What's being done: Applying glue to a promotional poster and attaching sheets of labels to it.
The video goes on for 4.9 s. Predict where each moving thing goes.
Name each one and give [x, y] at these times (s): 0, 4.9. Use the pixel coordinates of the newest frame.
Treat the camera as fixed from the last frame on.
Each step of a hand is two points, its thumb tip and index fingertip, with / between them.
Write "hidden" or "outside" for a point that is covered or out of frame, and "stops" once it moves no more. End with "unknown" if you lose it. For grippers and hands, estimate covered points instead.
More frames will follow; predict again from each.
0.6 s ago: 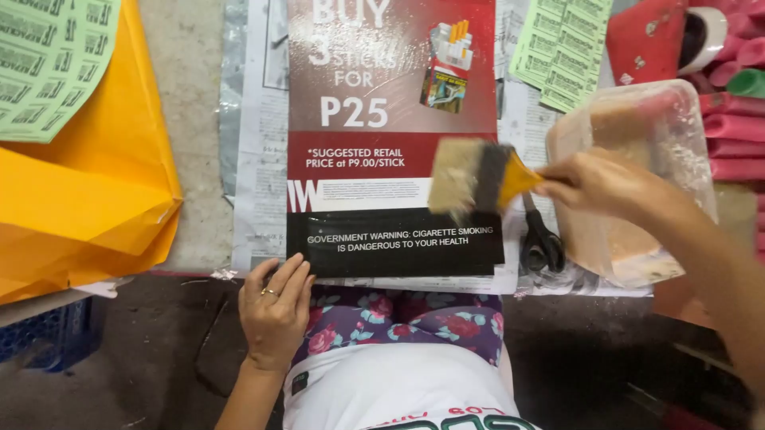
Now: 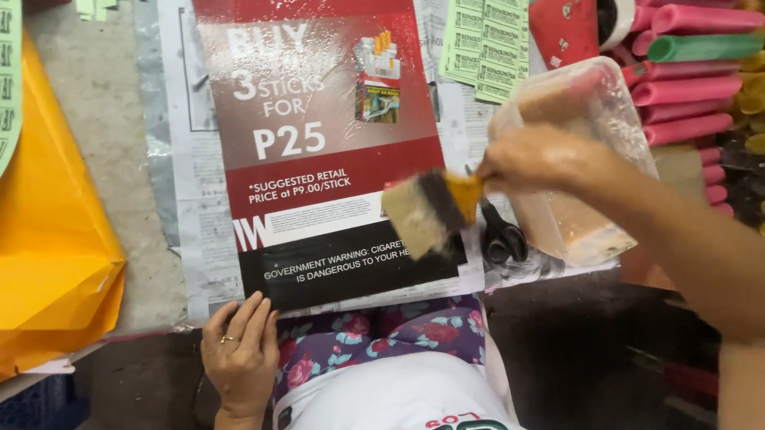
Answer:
wide green label sheet: [7, 78] outside
left hand: [271, 308]/[268, 299] outside

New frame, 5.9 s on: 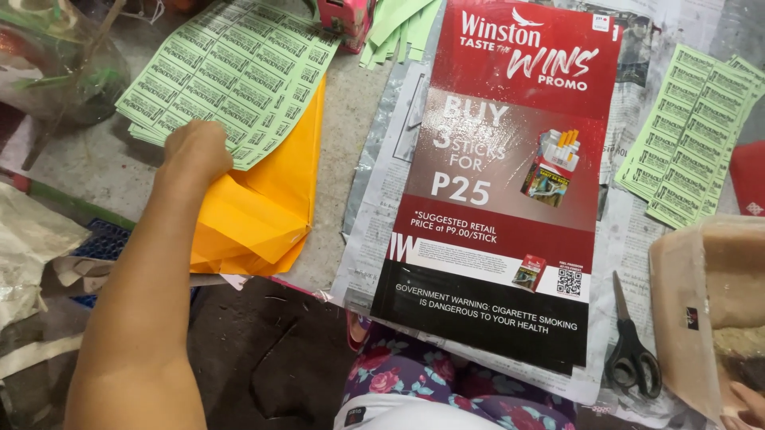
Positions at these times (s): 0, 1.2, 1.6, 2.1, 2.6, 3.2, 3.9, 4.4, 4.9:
wide green label sheet: [235, 79] [232, 48] [281, 231] [277, 230] [467, 60] [542, 45] [530, 50] [524, 53] [523, 53]
left hand: [213, 155]/[213, 164] [162, 91]/[180, 91] [231, 397]/[243, 345] [268, 375]/[249, 352] [377, 128]/[368, 114] [460, 60]/[463, 46] [484, 52]/[489, 35] [513, 59]/[501, 23] [512, 60]/[500, 22]
right hand: [723, 412]/[733, 374] [542, 344]/[531, 300] [450, 195]/[402, 205] [397, 208]/[390, 195] [570, 120]/[595, 79] [613, 91]/[641, 68] [594, 45]/[604, 25] [540, 47]/[564, 18] [540, 47]/[562, 18]

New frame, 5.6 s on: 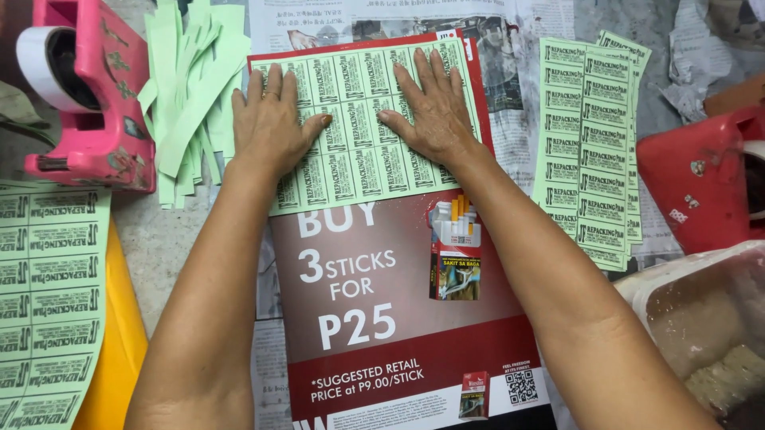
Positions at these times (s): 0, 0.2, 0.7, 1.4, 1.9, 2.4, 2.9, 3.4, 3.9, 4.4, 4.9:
wide green label sheet: [38, 305] [38, 305] [38, 305] [38, 305] [38, 305] [38, 305] [38, 305] outside outside outside outside
left hand: [329, 113]/[289, 68] [318, 124]/[287, 76] [279, 212]/[274, 140] [304, 206]/[285, 133] [305, 208]/[287, 133] [306, 210]/[287, 138] [6, 321]/outside outside outside outside outside
right hand: [381, 115]/[396, 63] [381, 115]/[395, 64] [365, 193]/[362, 123] [436, 181]/[437, 112] [441, 181]/[441, 112] [444, 180]/[443, 113] [400, 296]/[382, 252] outside outside outside outside

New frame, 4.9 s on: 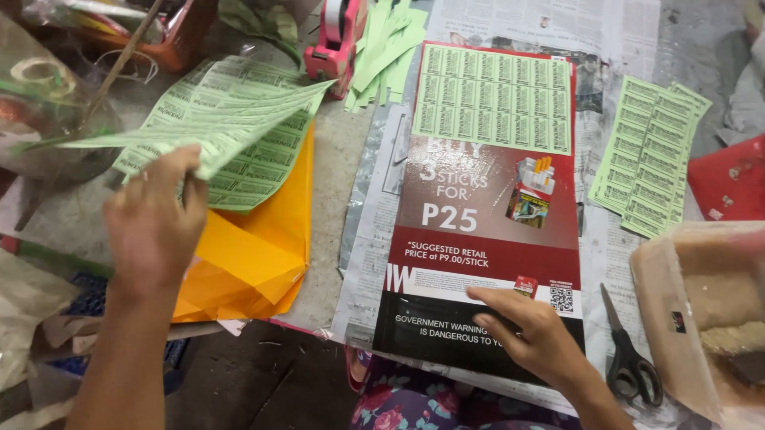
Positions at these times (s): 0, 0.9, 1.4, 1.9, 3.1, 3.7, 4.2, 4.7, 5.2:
wide green label sheet: [209, 125] [495, 223] [492, 193] [488, 194] stops
left hand: [197, 163]/[195, 153] [433, 281]/[425, 257] [431, 225]/[428, 213] [453, 192]/[444, 182] [470, 195]/[448, 161] [449, 207]/[437, 154] [415, 245]/[419, 190] stops
right hand: [479, 324]/[470, 291] [567, 238]/[571, 229] [563, 200]/[570, 186] [534, 175]/[547, 152] [494, 192]/[515, 160] [497, 191]/[527, 160] [458, 220]/[484, 180] [563, 268]/[545, 214] [617, 225]/[632, 212]

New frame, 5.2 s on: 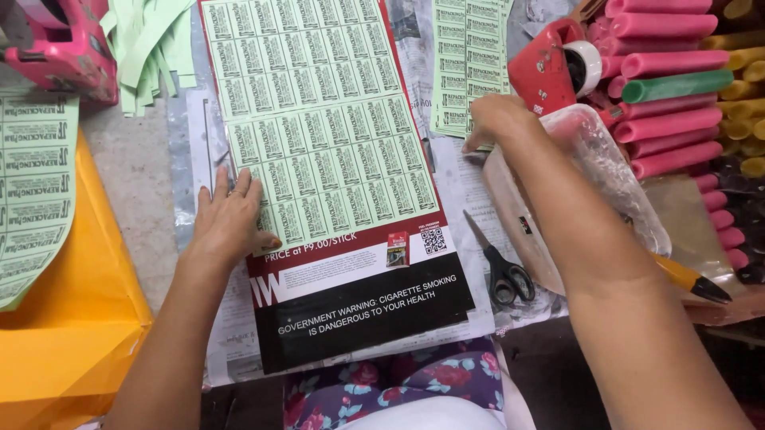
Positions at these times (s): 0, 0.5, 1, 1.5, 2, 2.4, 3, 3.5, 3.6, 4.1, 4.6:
narrow green label strip: [485, 54] [489, 58] [492, 59] [493, 54] [494, 54] [501, 49] [433, 64] [401, 165] [383, 174] [381, 197] [367, 183]
left hand: [276, 243]/[258, 183] [279, 244]/[261, 183] [278, 245]/[260, 175] [458, 125]/[458, 113] [477, 106]/[482, 108] [446, 111]/[449, 113] [433, 47]/[457, 48] [387, 192]/[393, 187] [338, 197]/[347, 185] [340, 214]/[348, 207] [340, 205]/[341, 201]
right hand: [469, 145]/[479, 129] [480, 141]/[486, 124] [487, 129]/[485, 95] [487, 119]/[486, 104] [490, 114]/[486, 99] [494, 102]/[487, 99] [488, 153]/[471, 139] [402, 153]/[398, 134] [383, 186]/[381, 167] [380, 212]/[372, 191] [391, 201]/[384, 194]

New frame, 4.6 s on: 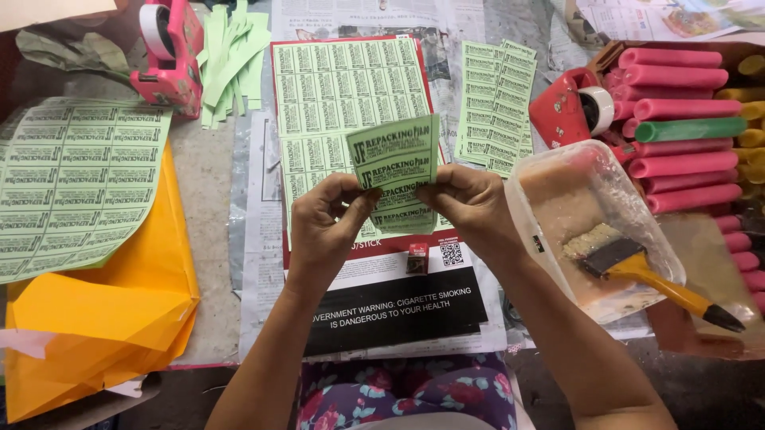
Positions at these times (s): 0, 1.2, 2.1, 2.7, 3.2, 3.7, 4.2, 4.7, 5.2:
narrow green label strip: [397, 177] [410, 182] [415, 179] [418, 177] [410, 187] [362, 145] [323, 118] [287, 183] [381, 265]
narrow green label strip: hidden hidden hidden hidden hidden [416, 167] [480, 121] [470, 125] [470, 125]
left hand: [374, 193]/[375, 190] [395, 162]/[380, 109] [375, 157]/[360, 112] [384, 158]/[383, 137] [378, 165]/[383, 159] [302, 117]/[303, 106] [247, 103]/[240, 103] [193, 197]/[170, 194] [300, 291]/[286, 270]
right hand: [416, 193]/[410, 186] [428, 178]/[422, 163] [436, 177]/[432, 158] [431, 174]/[425, 159] [431, 184]/[425, 169] [437, 145]/[430, 140] [513, 66]/[543, 21] [406, 196]/[399, 177] [455, 247]/[456, 218]

